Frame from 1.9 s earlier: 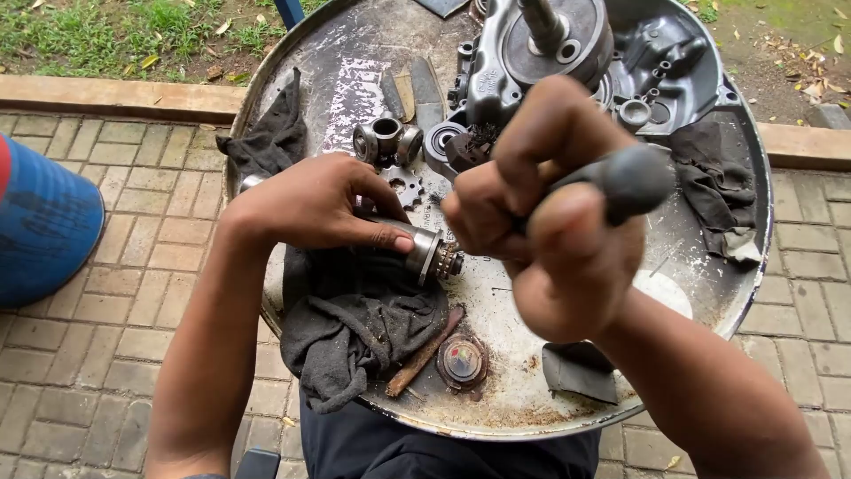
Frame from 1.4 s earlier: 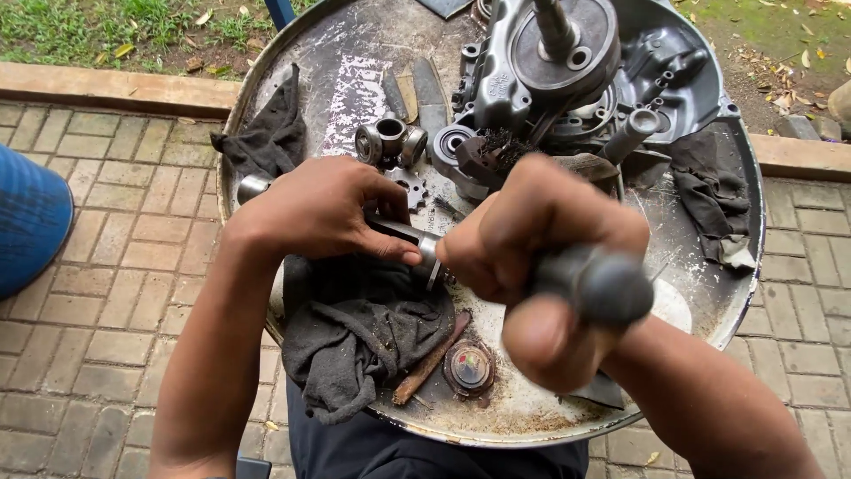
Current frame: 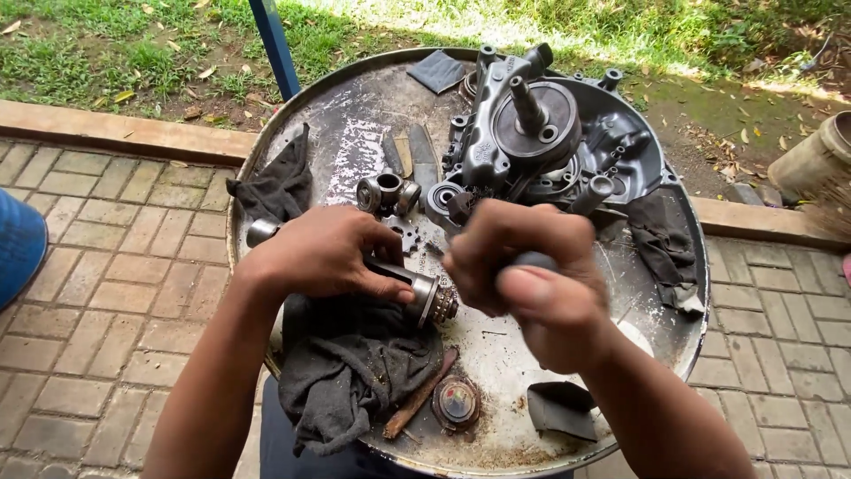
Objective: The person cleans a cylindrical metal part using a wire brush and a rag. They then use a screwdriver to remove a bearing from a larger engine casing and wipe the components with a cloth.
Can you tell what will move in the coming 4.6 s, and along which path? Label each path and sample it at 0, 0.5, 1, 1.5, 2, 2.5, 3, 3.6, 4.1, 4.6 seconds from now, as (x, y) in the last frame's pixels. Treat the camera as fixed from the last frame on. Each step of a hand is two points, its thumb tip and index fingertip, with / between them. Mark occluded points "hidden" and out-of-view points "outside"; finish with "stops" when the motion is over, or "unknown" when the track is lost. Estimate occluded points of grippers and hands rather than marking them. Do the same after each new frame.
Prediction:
black-handled screwdriver: (516, 275) (575, 302) (522, 342) (552, 338) (581, 334) (523, 333) (529, 358) (523, 339) (532, 294) (549, 298)
dark metal shaft with geared end: (359, 273) (356, 271) (357, 274) (348, 272) (352, 274) (349, 273) (349, 276) (347, 275) (348, 281) (344, 282)
left hand: (415, 305)/(395, 277) (414, 302)/(390, 281) (413, 311)/(380, 276) (410, 315)/(383, 275) (413, 313)/(388, 275) (415, 305)/(402, 270) (413, 310)/(400, 271) (409, 313)/(366, 273) (404, 325)/(372, 281) (402, 327)/(360, 277)
right hand: (505, 281)/(482, 286) (614, 318)/(569, 326) (513, 370)/(505, 369) outside/(471, 429) (677, 370)/(626, 348) (534, 354)/(525, 348) (592, 378)/(598, 372) (531, 361)/(521, 367) (551, 290)/(535, 307) (626, 284)/(615, 308)

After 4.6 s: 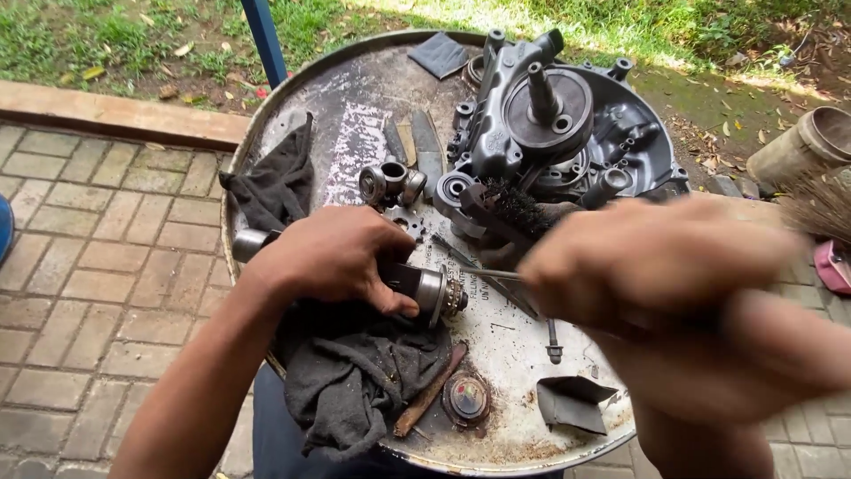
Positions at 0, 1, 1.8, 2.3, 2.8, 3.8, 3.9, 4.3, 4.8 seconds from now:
black-handled screwdriver: (625, 303) (616, 284) (522, 248) (531, 258) (536, 276) (624, 264) (637, 279) (641, 287) (525, 264)
left hand: (413, 320)/(369, 268) (410, 319)/(386, 263) (407, 317)/(385, 259) (406, 318)/(381, 264) (405, 316)/(394, 263) (403, 314)/(395, 263) (407, 318)/(376, 267) (404, 315)/(394, 266) (405, 317)/(390, 273)
right hand: (755, 298)/(686, 312) (660, 303)/(601, 311) (462, 225)/(486, 279) (462, 222)/(489, 288) (475, 227)/(495, 317) (567, 221)/(590, 275) (623, 243)/(594, 277) (569, 236)/(588, 296) (466, 218)/(484, 301)

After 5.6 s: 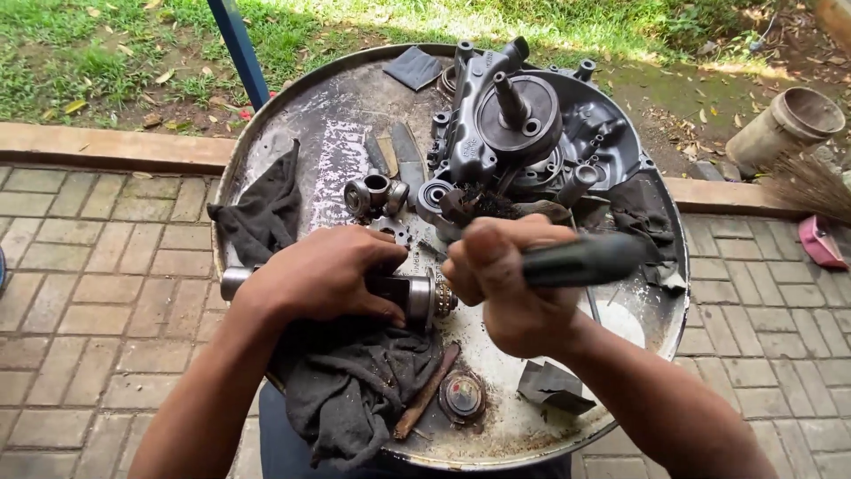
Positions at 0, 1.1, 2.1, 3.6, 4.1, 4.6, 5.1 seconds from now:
black-handled screwdriver: (525, 269) (573, 266) (505, 272) (531, 223) (518, 186) (562, 196) (574, 189)
right hand: (476, 221)/(493, 307) (530, 224)/(538, 281) (445, 248)/(471, 294) (483, 176)/(495, 257) (478, 147)/(514, 223) (537, 154)/(536, 220) (569, 137)/(541, 187)

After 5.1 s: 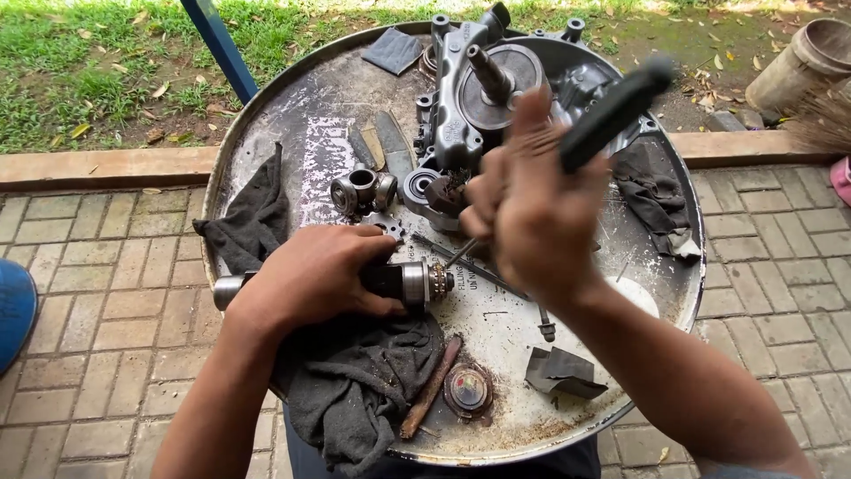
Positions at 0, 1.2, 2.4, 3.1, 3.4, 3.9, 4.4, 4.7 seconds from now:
black-handled screwdriver: (552, 166) (528, 207) (739, 73) (538, 193) (518, 233) (503, 279) (511, 290) (516, 299)
wire brush: (455, 194) (455, 194) (474, 142) (308, 114) (308, 163) (313, 196) stops
small metal part with bearings: (363, 192) (363, 192) (363, 192) (363, 192) (363, 192) (363, 192) (369, 187) (366, 154)
left hand: (406, 316)/(380, 273) (416, 322)/(367, 272) (425, 106)/(414, 102) (317, 16)/(289, 38) (354, 123)/(330, 107) (374, 154)/(363, 154) (362, 212)/(334, 202) (355, 169)/(350, 162)
right hand: (538, 110)/(518, 168) (474, 179)/(494, 218) outside/(723, 30) (485, 204)/(487, 185) (467, 251)/(473, 235) (479, 298)/(493, 284) (469, 294)/(501, 269) (477, 280)/(494, 271)

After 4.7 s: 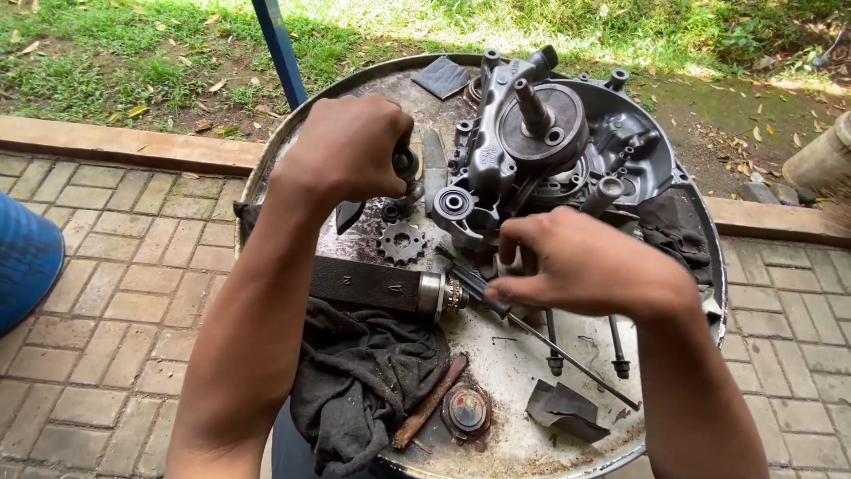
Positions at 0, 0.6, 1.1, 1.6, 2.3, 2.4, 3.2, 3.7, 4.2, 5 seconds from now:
small metal part with bearings: (402, 162) (383, 109) (418, 92) (415, 106) (448, 138) (458, 153) (459, 172) stops
left hand: (388, 175)/(385, 167) (404, 126)/(369, 91) (439, 101)/(407, 54) (453, 116)/(381, 84) (482, 146)/(410, 119) (492, 166)/(431, 132) (489, 180)/(425, 153) (494, 176)/(423, 151) (495, 178)/(431, 150) (494, 179)/(435, 148)
right hand: (491, 298)/(508, 293) (701, 182)/(692, 179) (652, 226)/(656, 209) (653, 222)/(654, 210) (637, 175)/(669, 127) (578, 187)/(592, 183) (454, 402)/(465, 395) (466, 352)/(469, 335) (497, 284)/(495, 253) (485, 312)/(514, 322)

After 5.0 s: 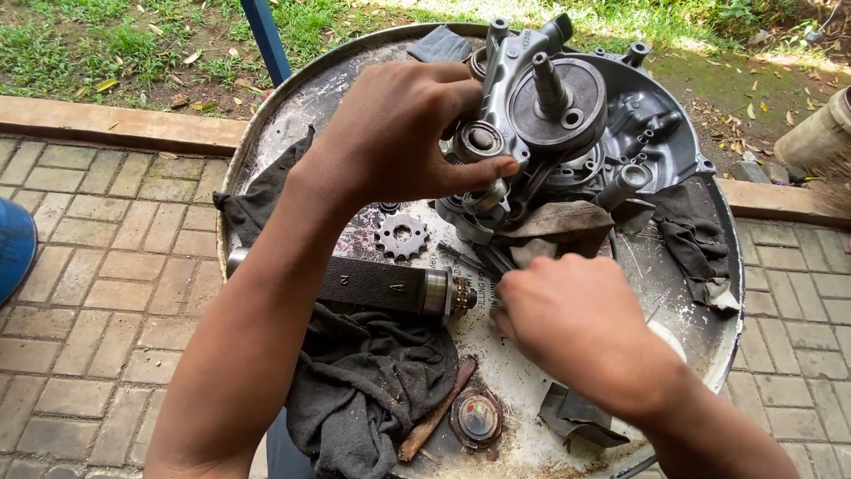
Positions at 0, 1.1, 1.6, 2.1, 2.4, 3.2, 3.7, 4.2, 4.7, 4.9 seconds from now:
thin metal rod: (459, 257) (478, 272) (540, 284) (552, 227) (505, 249) (516, 233) (542, 239) (520, 253) (538, 245) (521, 246)
left hand: (516, 165)/(449, 130) (514, 160)/(433, 133) (507, 138)/(421, 141) (509, 140)/(420, 138) (504, 142)/(423, 137) (510, 151)/(446, 161) (502, 142)/(435, 155) (494, 141)/(431, 156) stops
right hand: (500, 308)/(530, 318) (480, 293)/(514, 295) (524, 275)/(500, 277) (502, 227)/(477, 204) (467, 230)/(456, 201) (485, 219)/(485, 213) (497, 220)/(496, 214) (481, 237)/(475, 220) (496, 235)/(496, 243) (485, 228)/(479, 214)

